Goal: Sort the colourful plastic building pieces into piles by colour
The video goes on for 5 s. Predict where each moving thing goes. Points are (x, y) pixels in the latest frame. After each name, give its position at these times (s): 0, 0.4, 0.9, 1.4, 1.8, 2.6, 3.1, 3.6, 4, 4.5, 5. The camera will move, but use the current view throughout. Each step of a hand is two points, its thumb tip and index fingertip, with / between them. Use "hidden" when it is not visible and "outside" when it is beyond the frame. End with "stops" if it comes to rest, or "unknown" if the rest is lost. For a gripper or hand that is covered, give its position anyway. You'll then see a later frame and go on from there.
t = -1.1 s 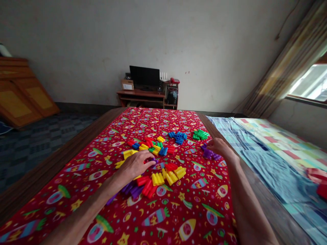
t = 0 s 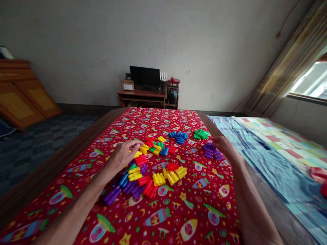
red building piece: (172, 149) (172, 149) (168, 155) (186, 149) (183, 153) (183, 153) hidden hidden hidden hidden hidden
red building piece: (172, 167) (172, 167) (172, 167) (172, 167) (163, 164) (186, 154) hidden hidden hidden hidden hidden
red building piece: (150, 189) (150, 189) (150, 189) (150, 189) (150, 189) (157, 186) (178, 159) (192, 160) stops
left hand: (140, 145)/(143, 146) (138, 153)/(139, 146) (149, 155)/(154, 151) (168, 172)/(173, 163) (162, 170)/(168, 161) (156, 186)/(164, 179) (161, 163)/(164, 155) (150, 147)/(155, 143) (166, 153)/(168, 143) (182, 180)/(186, 169) (163, 149)/(163, 151)
right hand: (214, 143)/(210, 144) (176, 151)/(173, 146) (168, 159)/(164, 150) (184, 151)/(184, 149) (167, 168)/(162, 162) (187, 147)/(185, 148) (177, 154)/(175, 156) (190, 147)/(187, 149) (174, 152)/(169, 148) (191, 145)/(186, 145) (191, 145)/(186, 142)

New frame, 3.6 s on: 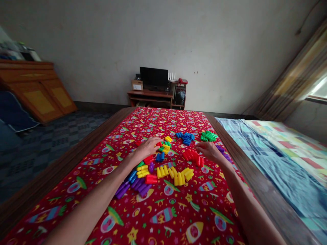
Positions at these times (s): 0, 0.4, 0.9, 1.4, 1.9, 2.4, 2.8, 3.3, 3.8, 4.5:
red building piece: (139, 144) (139, 144) (139, 144) (139, 144) (143, 143) (146, 142) (149, 142) (162, 148) (162, 146) (198, 153)
left hand: (158, 146)/(162, 142) (173, 153)/(175, 143) (188, 181)/(193, 170) (170, 149)/(170, 150) (162, 144)/(164, 138) (152, 147)/(158, 135) (151, 146)/(152, 140) (159, 149)/(168, 144) (169, 149)/(167, 132) (159, 157)/(162, 152)
right hand: (197, 148)/(194, 151) (181, 152)/(177, 148) (198, 147)/(192, 146) (199, 146)/(193, 143) (189, 147)/(184, 146) (178, 159)/(172, 157) (178, 162)/(172, 163) (165, 155)/(165, 153) (167, 154)/(165, 141) (195, 156)/(195, 156)

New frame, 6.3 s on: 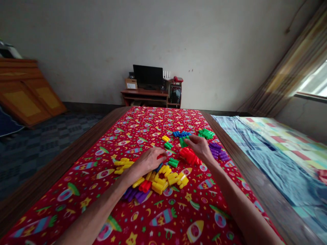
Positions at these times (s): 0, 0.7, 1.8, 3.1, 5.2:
green building piece: (184, 142) (204, 134) (204, 134) hidden hidden
green building piece: (168, 146) (168, 146) hidden (216, 139) hidden
green building piece: (173, 163) (173, 163) (173, 163) (170, 161) (210, 135)
left hand: (165, 158)/(167, 157) (163, 163)/(167, 162) (165, 163)/(166, 165) (146, 143)/(148, 146) unknown
right hand: (186, 139)/(188, 145) (203, 127)/(205, 129) unknown

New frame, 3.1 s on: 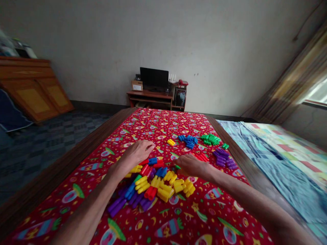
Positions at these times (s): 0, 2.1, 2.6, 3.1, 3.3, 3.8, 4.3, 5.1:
green building piece: (177, 167) (217, 141) (217, 141) (217, 141) hidden hidden hidden hidden
blue building piece: (153, 161) (153, 161) (153, 161) (153, 161) (153, 161) (153, 161) (161, 161) (156, 160)
red building piece: (159, 164) (159, 164) (159, 164) (159, 164) (159, 164) (159, 164) (166, 165) (192, 157)
right hand: (178, 171)/(175, 164) (220, 144)/(219, 145) (221, 142)/(219, 145) (221, 137)/(219, 140) (205, 151)/(199, 149) (166, 217)/(161, 185) (167, 166)/(164, 165) (189, 150)/(188, 151)

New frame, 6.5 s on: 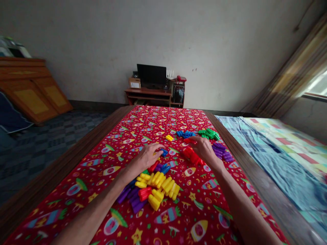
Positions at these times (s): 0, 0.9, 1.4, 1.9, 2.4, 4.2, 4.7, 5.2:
yellow building piece: (169, 138) (169, 138) (169, 138) (169, 138) (169, 138) (168, 137) (195, 146) (222, 180)
yellow building piece: hidden (153, 155) (167, 154) (194, 145) (223, 174) (212, 181) stops
yellow building piece: hidden hidden hidden (155, 155) (156, 154) hidden (223, 174) hidden
left hand: (163, 151)/(165, 149) (157, 155)/(156, 157) (166, 149)/(167, 143) (161, 154)/(162, 150) (161, 157)/(164, 149) (146, 149)/(150, 149) stops
right hand: (189, 143)/(186, 143) (189, 145)/(190, 151) (164, 156)/(163, 151) (195, 143)/(192, 144) (224, 171)/(228, 178) (169, 140)/(168, 141) (193, 150)/(188, 148) (225, 179)/(218, 169)

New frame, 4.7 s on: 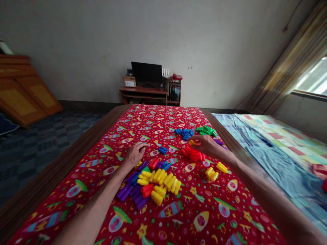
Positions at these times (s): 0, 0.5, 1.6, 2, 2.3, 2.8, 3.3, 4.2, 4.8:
yellow building piece: (195, 142) (220, 174) hidden hidden hidden hidden hidden hidden hidden
yellow building piece: (138, 164) (138, 164) (139, 158) (168, 159) (207, 148) (216, 168) hidden hidden hidden
yellow building piece: hidden hidden (162, 177) (162, 177) (162, 177) (166, 168) (191, 164) (214, 173) hidden
yellow building piece: hidden hidden (177, 187) (177, 187) (177, 187) (177, 187) (177, 187) (178, 176) (208, 167)
left hand: (145, 148)/(149, 148) (144, 148)/(149, 148) (144, 161)/(145, 154) (169, 163)/(168, 145) (160, 181)/(167, 171) (168, 171)/(168, 162) (176, 174)/(176, 163) (177, 174)/(174, 176) (171, 192)/(177, 183)
right hand: (193, 147)/(187, 145) (223, 172)/(217, 163) (174, 158)/(172, 161) (171, 156)/(165, 152) (206, 149)/(204, 150) (213, 158)/(210, 162) (189, 174)/(185, 160) (207, 175)/(202, 163) (207, 171)/(201, 163)

